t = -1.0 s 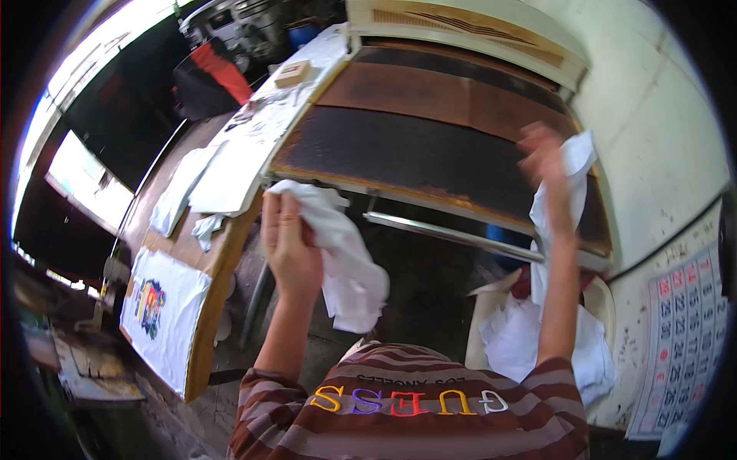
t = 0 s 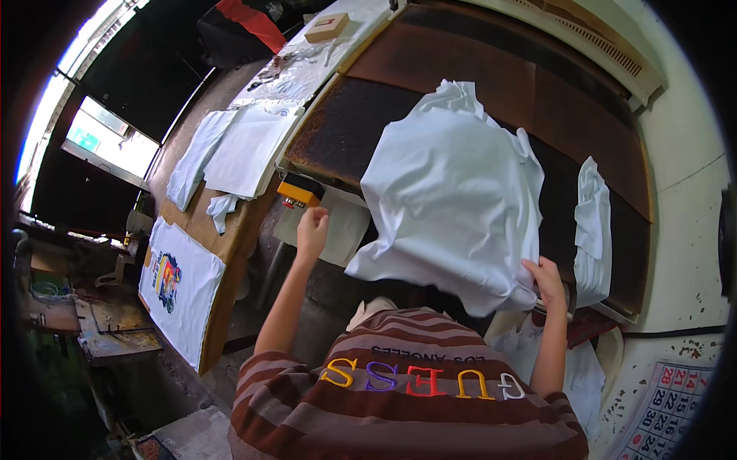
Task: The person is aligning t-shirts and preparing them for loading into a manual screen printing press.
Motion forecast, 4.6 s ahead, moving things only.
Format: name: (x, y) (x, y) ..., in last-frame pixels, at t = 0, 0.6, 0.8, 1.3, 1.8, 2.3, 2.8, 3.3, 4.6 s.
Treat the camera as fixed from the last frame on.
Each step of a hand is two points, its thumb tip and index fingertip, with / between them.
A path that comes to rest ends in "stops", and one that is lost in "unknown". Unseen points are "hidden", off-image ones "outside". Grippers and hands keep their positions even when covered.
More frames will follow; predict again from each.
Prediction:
white sleeveless shirt panel: (451, 201) (446, 188) (429, 175) (416, 43) (454, 7) (454, 40) (441, 70) (431, 74) (489, 107)
left hand: (326, 215)/(324, 209) (379, 222)/(385, 223) (313, 145)/(322, 145) outside outside (363, 26)/(363, 16) (351, 95)/(354, 89) (327, 104)/(332, 101) (510, 217)/(516, 214)
right hand: (523, 262)/(522, 261) (547, 288)/(549, 276) (614, 270)/(615, 251) (665, 109)/(652, 94) (597, 5)/(592, 3) (555, 71)/(552, 73) (523, 148)/(527, 153) (530, 168)/(533, 173) (573, 297)/(575, 299)

